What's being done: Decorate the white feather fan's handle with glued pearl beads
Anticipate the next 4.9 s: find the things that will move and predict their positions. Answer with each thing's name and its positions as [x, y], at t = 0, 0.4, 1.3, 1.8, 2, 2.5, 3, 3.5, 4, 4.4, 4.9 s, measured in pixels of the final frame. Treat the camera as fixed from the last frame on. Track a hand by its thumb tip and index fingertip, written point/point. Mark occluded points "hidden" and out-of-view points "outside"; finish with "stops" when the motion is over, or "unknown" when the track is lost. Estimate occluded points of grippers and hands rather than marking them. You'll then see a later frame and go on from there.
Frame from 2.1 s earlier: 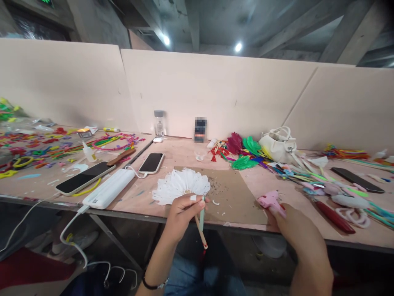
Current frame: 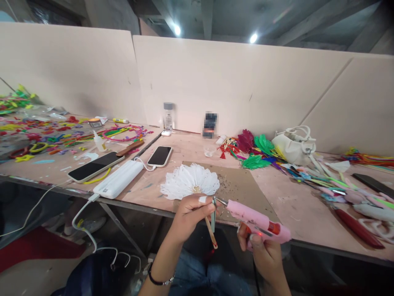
pink hot glue gun: [255, 222] [255, 222] [256, 223] [255, 223] [256, 224] [256, 225] [262, 227] [301, 207] [295, 208] [301, 216] [301, 216]
white feather fan with wooden handle: [191, 183] [191, 183] [191, 183] [191, 183] [191, 183] [191, 183] [191, 183] [191, 183] [191, 183] [191, 183] [202, 178]
pale green tweezers: [213, 216] [213, 216] [210, 216] [205, 216] [203, 217] [202, 217] [187, 211] [173, 206] [172, 202] [172, 202] [184, 204]
tiny pearl bead piece: hidden hidden [214, 197] [213, 198] [213, 198] [213, 199] [215, 200] [183, 190] [180, 185] [179, 184] [192, 199]
left hand: [216, 204]/[218, 212] [216, 204]/[219, 212] [216, 204]/[219, 207] [213, 202]/[215, 210] [213, 202]/[217, 208] [213, 203]/[216, 206] [215, 204]/[217, 208] [182, 193]/[184, 195] [178, 186]/[181, 189] [178, 187]/[181, 188] [187, 205]/[196, 200]
right hand: [252, 233]/[241, 244] [251, 233]/[242, 246] [250, 233]/[239, 233] [246, 233]/[238, 233] [248, 234]/[238, 234] [250, 235]/[240, 235] [259, 238]/[241, 232] [296, 212]/[295, 208] [274, 210]/[272, 206] [202, 208]/[200, 213] [215, 218]/[211, 217]

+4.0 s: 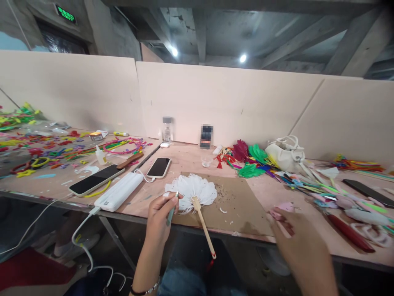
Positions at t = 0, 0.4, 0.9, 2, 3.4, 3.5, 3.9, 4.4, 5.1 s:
white feather fan with wooden handle: [193, 192] [190, 193] [198, 188] [218, 200] [221, 200] [221, 200] [218, 201] stops
pale green tweezers: [172, 212] [172, 212] [185, 212] hidden hidden hidden hidden hidden hidden
tiny pearl bead piece: [179, 195] [179, 195] [191, 207] [212, 218] hidden hidden hidden hidden hidden
left hand: [177, 197]/[180, 199] [178, 197]/[181, 198] [186, 214]/[195, 209] [203, 235]/[212, 239] [205, 235]/[209, 250] [205, 237]/[212, 246] [206, 235]/[212, 244] [206, 235]/[217, 230] [207, 236]/[215, 236]
right hand: [270, 217]/[268, 214] [201, 218]/[200, 223] [213, 226]/[210, 226] [233, 256]/[229, 251] [234, 257]/[230, 251] [235, 255]/[230, 251] [233, 253]/[227, 247] stops

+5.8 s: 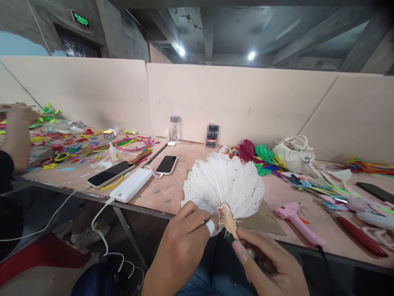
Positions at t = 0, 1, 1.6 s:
white feather fan with wooden handle: [224, 191] [229, 190] [245, 182]
left hand: [214, 226]/[224, 225] [199, 199]/[202, 203] [178, 170]/[170, 165]
right hand: [236, 242]/[232, 235] [240, 228]/[238, 223] [252, 211]/[253, 210]

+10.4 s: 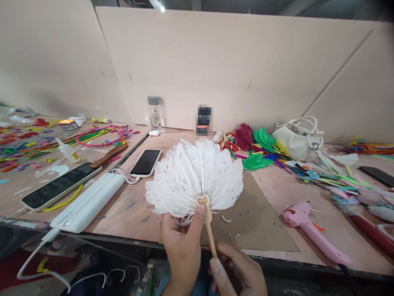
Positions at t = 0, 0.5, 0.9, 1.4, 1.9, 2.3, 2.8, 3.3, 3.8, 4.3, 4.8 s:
white feather fan with wooden handle: [197, 184] [196, 186] [202, 184] [204, 185] [207, 189] stops
short white pearl bead strand: [226, 220] [226, 220] [226, 220] [227, 215] [235, 215] [225, 216] [228, 218] [227, 221] [230, 226] [230, 224] [268, 215]
left hand: [200, 205]/[187, 208] [201, 205]/[189, 201] [214, 216]/[199, 211] [211, 212]/[179, 187] [228, 223]/[229, 212] [225, 217]/[227, 221] [224, 221]/[231, 227] [223, 223]/[226, 240] [225, 227]/[232, 240] [226, 224]/[232, 234] [237, 215]/[243, 227]

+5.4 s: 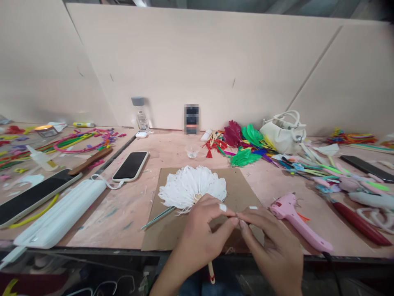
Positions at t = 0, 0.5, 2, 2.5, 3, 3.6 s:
pale green tweezers: [158, 217] [158, 217] [158, 217] [158, 217] [165, 215] [196, 230]
short white pearl bead strand: [237, 217] [233, 219] [237, 215] [233, 222] [229, 224] [216, 230]
left hand: [236, 218]/[239, 223] [229, 220]/[237, 227] [169, 234]/[166, 255] unknown
right hand: [243, 219]/[239, 220] [239, 221]/[234, 221] [246, 221]/[242, 223] [239, 223]/[236, 223] [233, 224]/[231, 225] [220, 227]/[215, 233]

